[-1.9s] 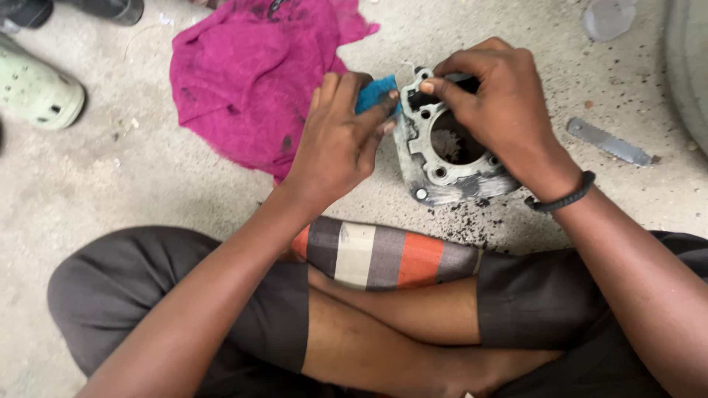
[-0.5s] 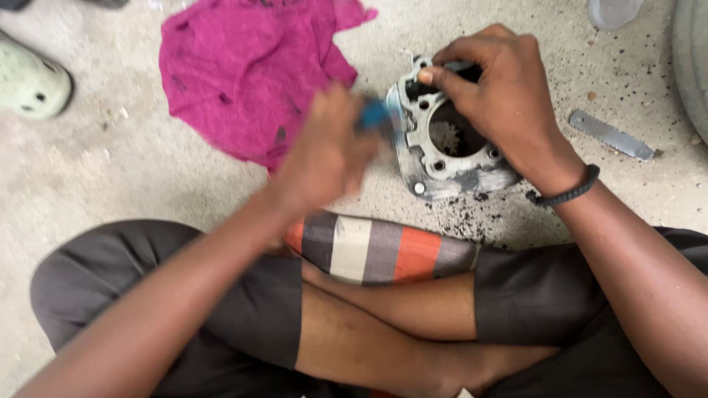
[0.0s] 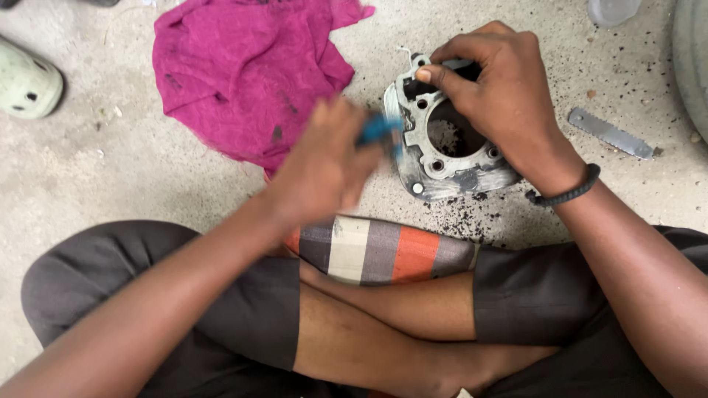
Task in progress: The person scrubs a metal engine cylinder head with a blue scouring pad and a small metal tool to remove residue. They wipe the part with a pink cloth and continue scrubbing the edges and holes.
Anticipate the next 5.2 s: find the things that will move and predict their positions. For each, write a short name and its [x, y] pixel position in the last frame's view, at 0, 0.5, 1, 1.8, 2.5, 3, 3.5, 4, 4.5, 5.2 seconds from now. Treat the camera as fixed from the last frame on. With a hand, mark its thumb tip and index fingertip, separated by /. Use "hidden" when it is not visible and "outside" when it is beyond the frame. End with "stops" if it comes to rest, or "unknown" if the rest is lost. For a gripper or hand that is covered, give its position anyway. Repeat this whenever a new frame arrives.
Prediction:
blue and maroon abrasive pad: [382, 130] [386, 145] [393, 157] [368, 116] [374, 121] [385, 144] [390, 155] [388, 125] [387, 110] [384, 110]
left hand: [378, 157]/[392, 148] [373, 165]/[399, 155] [387, 169]/[411, 156] [361, 145]/[380, 125] [369, 156]/[373, 146] [370, 163]/[393, 150] [369, 172]/[395, 158] [382, 155]/[394, 134] [376, 141]/[392, 118] [381, 136]/[390, 122]

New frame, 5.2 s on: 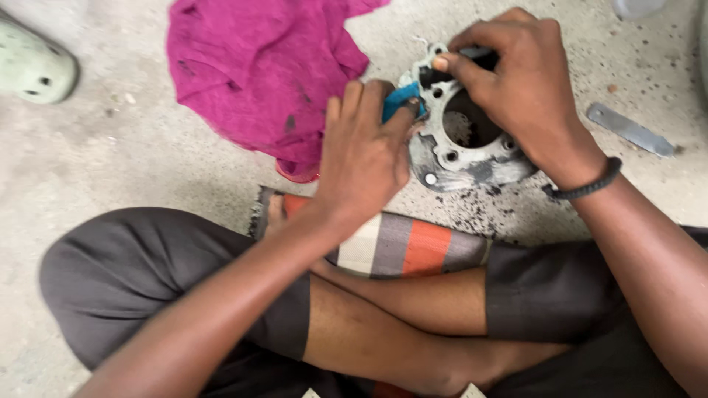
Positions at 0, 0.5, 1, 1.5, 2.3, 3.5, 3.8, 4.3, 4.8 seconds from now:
blue and maroon abrasive pad: [403, 101] [478, 122] [386, 94] [419, 103] [415, 92] [425, 118] [421, 114] [421, 106] [419, 108]
left hand: [398, 128]/[408, 114] [455, 156]/[472, 143] [391, 114]/[388, 70] [394, 120]/[412, 107] [393, 113]/[400, 104] [408, 129]/[416, 121] [402, 125]/[414, 120] [403, 122]/[410, 117] [399, 119]/[408, 114]

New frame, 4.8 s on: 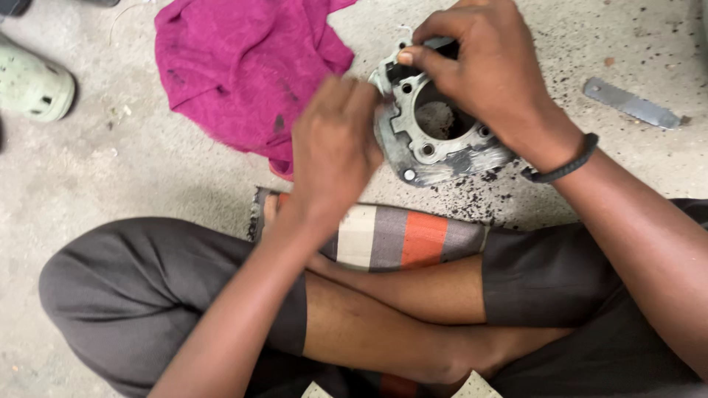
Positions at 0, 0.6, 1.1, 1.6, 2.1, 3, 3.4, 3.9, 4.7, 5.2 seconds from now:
blue and maroon abrasive pad: [384, 99] [385, 108] [387, 116] [358, 79] [370, 112] [359, 98] [375, 106] [341, 102] [371, 104] [365, 94]
left hand: [366, 112]/[373, 106] [331, 113]/[341, 99] [379, 124]/[375, 118] [356, 98]/[353, 96] [375, 107]/[362, 119] [366, 93]/[357, 118] [376, 100]/[365, 116] [344, 95]/[337, 107] [378, 97]/[363, 105] [371, 94]/[361, 101]

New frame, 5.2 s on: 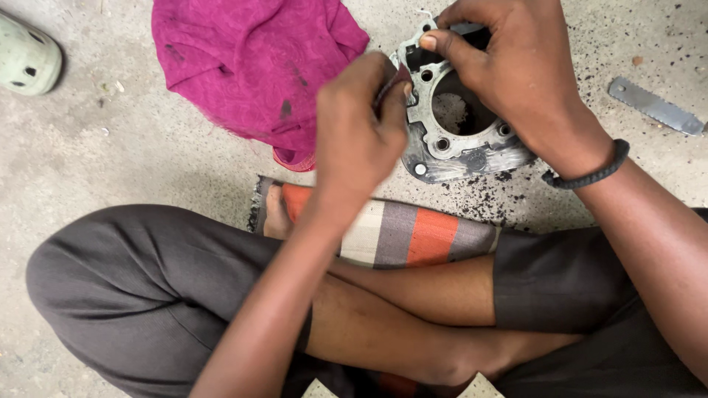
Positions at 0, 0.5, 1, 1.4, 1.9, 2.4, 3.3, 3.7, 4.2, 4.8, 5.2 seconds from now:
blue and maroon abrasive pad: [394, 84] [376, 74] [384, 88] [375, 63] [377, 44] [374, 44] [351, 14] [354, 21] [370, 24] [326, 43] [373, 66]
left hand: [400, 85]/[389, 91] [383, 74]/[369, 79] [388, 83]/[377, 93] [384, 47]/[370, 71] [382, 35]/[373, 61] [381, 31]/[373, 61] outside/[348, 31] [363, 5]/[353, 34] [374, 12]/[360, 43] [322, 22]/[303, 39] [381, 51]/[360, 59]

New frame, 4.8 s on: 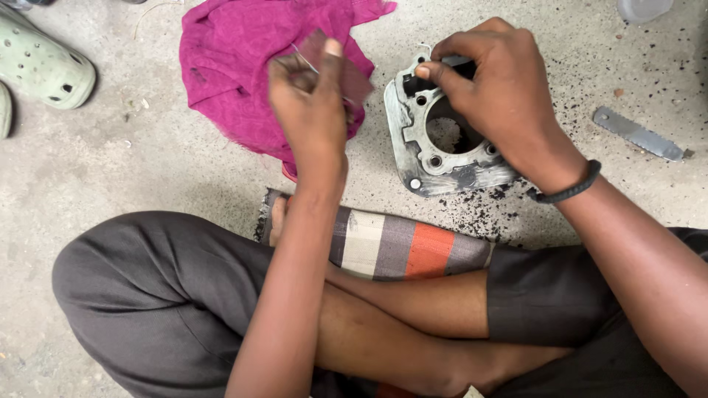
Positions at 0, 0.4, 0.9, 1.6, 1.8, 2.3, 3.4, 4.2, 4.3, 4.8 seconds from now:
blue and maroon abrasive pad: [334, 69] [376, 90] [366, 84] [397, 78] [332, 85] [382, 105] [405, 109] [396, 99] [390, 100] [366, 101]
left hand: [331, 51]/[314, 64] [382, 77]/[364, 83] [370, 70]/[349, 76] [400, 66]/[378, 62] [353, 82]/[344, 74] [387, 107]/[377, 107] [403, 116]/[399, 109] [394, 107]/[388, 105] [395, 106]/[387, 98] [381, 107]/[373, 93]

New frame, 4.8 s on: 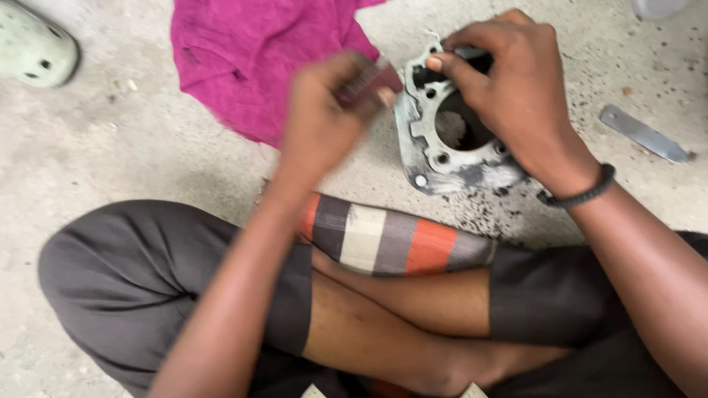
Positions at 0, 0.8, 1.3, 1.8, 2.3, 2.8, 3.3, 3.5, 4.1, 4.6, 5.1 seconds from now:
blue and maroon abrasive pad: [372, 85] [402, 108] [401, 102] [354, 78] [406, 112] [408, 107] [405, 113] [413, 112] stops
left hand: [388, 93]/[379, 77] [402, 117]/[396, 102] [404, 109]/[396, 104] [381, 97]/[383, 82] [399, 121]/[404, 110] [395, 119]/[402, 111] [394, 118]/[401, 114] [394, 123]/[407, 112] [393, 129]/[404, 120] [383, 130]/[403, 109] [378, 129]/[402, 111]

